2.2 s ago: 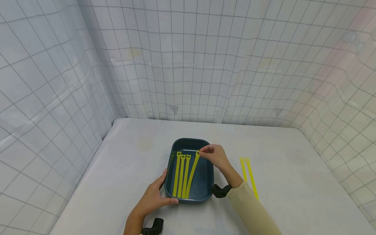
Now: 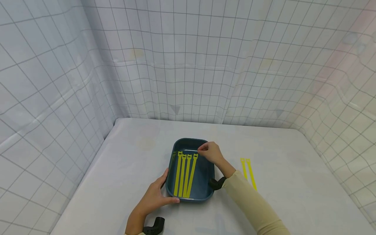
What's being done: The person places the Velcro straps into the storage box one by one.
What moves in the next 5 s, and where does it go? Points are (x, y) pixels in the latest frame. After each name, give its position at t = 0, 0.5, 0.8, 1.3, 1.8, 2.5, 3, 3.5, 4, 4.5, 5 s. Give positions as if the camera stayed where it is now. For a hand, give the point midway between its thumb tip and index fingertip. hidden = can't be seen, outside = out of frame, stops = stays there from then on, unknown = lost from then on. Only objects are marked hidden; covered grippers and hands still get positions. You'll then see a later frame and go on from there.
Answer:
right hand: (192, 151) (201, 148) (206, 148) (214, 148) (223, 148) (233, 153) (237, 157) stops

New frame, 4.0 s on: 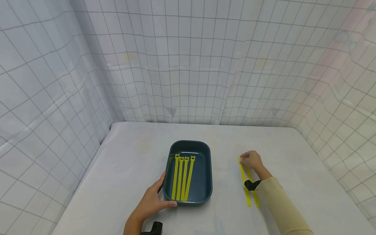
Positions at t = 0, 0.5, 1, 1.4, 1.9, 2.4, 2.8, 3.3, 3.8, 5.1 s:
yellow Velcro strap: (244, 180) (241, 180) (242, 182) (244, 179) (244, 177) (245, 179) (249, 181) (248, 182) (253, 184) (216, 157)
right hand: (235, 160) (234, 160) (235, 160) (238, 158) (241, 157) (246, 161) (252, 165) (258, 169) (263, 168) (230, 144)

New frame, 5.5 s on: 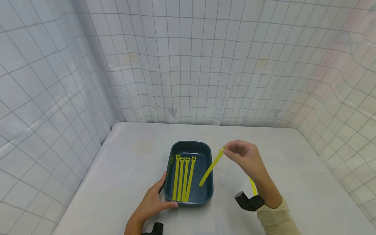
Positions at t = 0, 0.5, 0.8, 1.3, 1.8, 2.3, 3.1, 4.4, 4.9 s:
yellow Velcro strap: (211, 167) (203, 177) (201, 181) (196, 179) stops
right hand: (218, 150) (208, 159) (203, 162) (199, 158) (197, 156) (195, 157) (194, 156) (213, 152) (226, 157)

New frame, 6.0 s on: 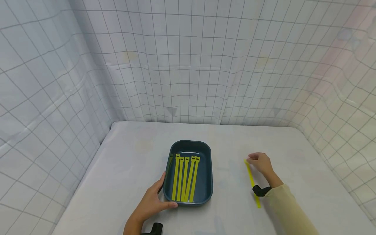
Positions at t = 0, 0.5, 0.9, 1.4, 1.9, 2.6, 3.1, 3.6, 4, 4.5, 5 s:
yellow Velcro strap: (253, 182) (253, 182) (252, 182) (251, 181) (253, 183) (253, 183) (254, 183) (257, 184) (261, 185) (264, 186) (270, 188)
right hand: (242, 159) (242, 159) (241, 160) (241, 161) (243, 159) (247, 158) (252, 159) (257, 161) (263, 163) (267, 167) (273, 170)

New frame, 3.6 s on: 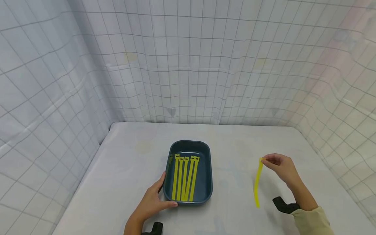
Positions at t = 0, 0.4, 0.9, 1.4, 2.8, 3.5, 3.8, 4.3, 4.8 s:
yellow Velcro strap: (256, 183) (260, 183) (263, 185) (269, 186) (229, 162) (211, 173) (209, 177) (207, 180) (205, 177)
right hand: (256, 160) (262, 162) (265, 166) (271, 169) (235, 145) (214, 154) (211, 158) (206, 162) (205, 157)

